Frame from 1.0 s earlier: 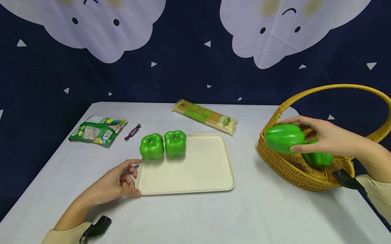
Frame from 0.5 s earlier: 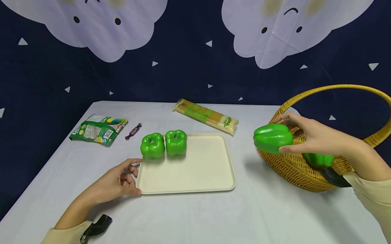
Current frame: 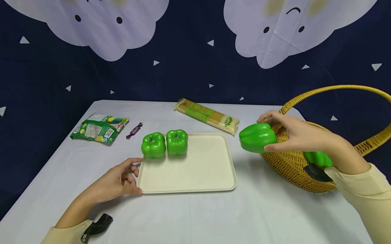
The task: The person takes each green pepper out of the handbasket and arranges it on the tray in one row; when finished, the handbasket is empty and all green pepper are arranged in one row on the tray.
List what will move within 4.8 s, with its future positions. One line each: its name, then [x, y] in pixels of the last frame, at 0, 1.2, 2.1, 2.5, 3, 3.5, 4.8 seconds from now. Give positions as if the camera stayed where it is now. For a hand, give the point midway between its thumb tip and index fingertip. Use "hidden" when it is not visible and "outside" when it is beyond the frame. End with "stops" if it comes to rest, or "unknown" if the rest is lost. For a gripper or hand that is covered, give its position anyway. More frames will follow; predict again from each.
green bell pepper: [258, 138] [225, 137] [212, 139] [209, 139] [206, 141] stops
right hand: [261, 137] [223, 135] [211, 137] [206, 137] [201, 139] [199, 140] [200, 142]

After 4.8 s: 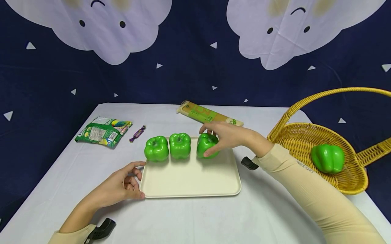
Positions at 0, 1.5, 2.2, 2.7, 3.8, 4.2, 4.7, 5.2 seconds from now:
right hand: [203, 145] [199, 145] [202, 147] [203, 143] [269, 143] [296, 138] [314, 137] [323, 140]

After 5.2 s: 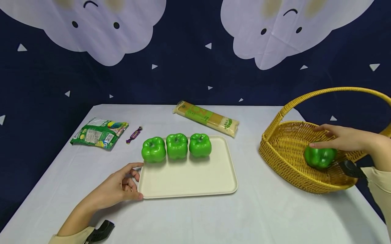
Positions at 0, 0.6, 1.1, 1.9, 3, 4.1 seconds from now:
green bell pepper: [320, 155] [318, 155] [313, 153] hidden [301, 144] [291, 138]
right hand: [315, 137] [312, 140] [308, 143] unknown

